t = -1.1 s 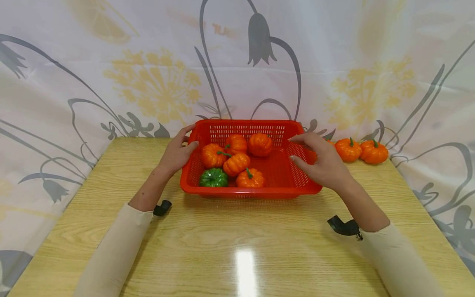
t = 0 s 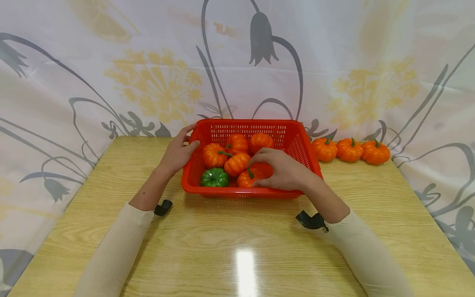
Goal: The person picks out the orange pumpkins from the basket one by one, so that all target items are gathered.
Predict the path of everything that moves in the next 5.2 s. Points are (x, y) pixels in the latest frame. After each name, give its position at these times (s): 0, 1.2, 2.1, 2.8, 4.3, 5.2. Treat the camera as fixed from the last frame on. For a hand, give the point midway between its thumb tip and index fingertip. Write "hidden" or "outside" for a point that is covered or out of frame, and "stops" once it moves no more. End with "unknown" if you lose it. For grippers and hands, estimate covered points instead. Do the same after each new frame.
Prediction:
small orange pumpkin: (250, 178) (255, 177) (264, 176) (272, 172) (305, 160) (333, 161)
right hand: (252, 177) (254, 180) (261, 178) (270, 173) (302, 160) (329, 159)

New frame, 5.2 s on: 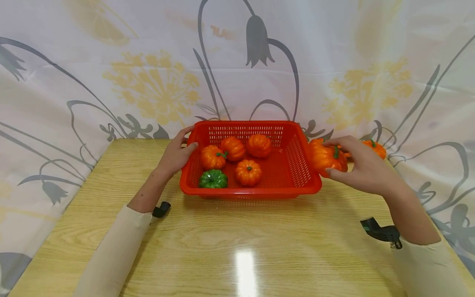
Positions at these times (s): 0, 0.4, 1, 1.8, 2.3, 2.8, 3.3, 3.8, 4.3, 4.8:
small orange pumpkin: (330, 161) (335, 164) (333, 167) (329, 171) stops
right hand: (325, 159) (332, 160) (328, 166) (324, 171) (325, 170) (326, 166) (319, 158) (306, 155) (283, 159) (260, 164)

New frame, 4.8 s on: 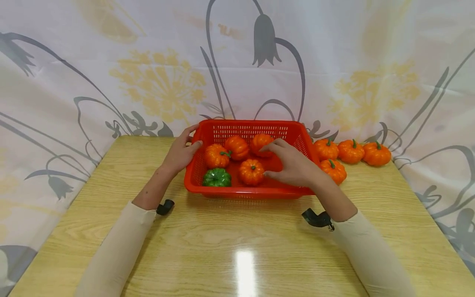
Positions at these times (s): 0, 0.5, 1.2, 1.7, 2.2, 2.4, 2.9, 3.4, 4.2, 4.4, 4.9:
small orange pumpkin: (252, 172) (251, 172) (254, 173) (257, 172) (261, 169) (264, 168) (275, 167) (289, 167) (306, 167) (310, 169) (326, 169)
right hand: (264, 164) (249, 168) (253, 174) (256, 171) (259, 168) (263, 167) (273, 167) (287, 167) (304, 167) (309, 168) (324, 169)

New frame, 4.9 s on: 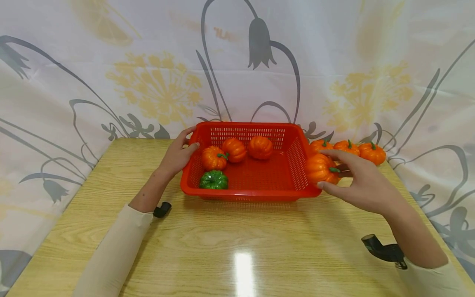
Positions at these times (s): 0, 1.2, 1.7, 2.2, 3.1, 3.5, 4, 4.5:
small orange pumpkin: (322, 170) (356, 166) (358, 168) (357, 171) stops
right hand: (320, 169) (351, 164) (355, 165) (354, 169) (352, 172) (351, 171) (351, 169) (349, 165)

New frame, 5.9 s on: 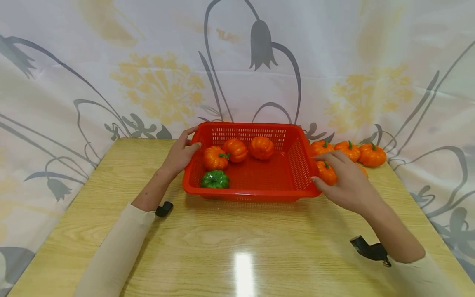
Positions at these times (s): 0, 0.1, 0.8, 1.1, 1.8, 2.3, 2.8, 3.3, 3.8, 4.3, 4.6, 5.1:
right hand: (314, 170) (310, 169) (286, 160) (277, 153) (277, 142) (269, 132) (263, 137) (263, 143) (262, 144) (262, 139) (261, 140) (271, 146)

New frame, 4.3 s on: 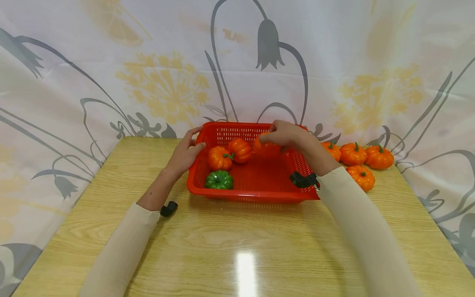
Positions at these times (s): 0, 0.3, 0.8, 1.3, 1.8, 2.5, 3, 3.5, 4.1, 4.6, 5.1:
small orange pumpkin: (267, 145) (265, 145) (272, 149) (284, 153) (291, 158) (319, 159) (337, 163) (353, 167) (366, 173) (375, 172) (385, 170)
right hand: (267, 140) (266, 141) (276, 147) (288, 152) (295, 158) (325, 163) (342, 166) (355, 169) (367, 174) (377, 171) (388, 171)

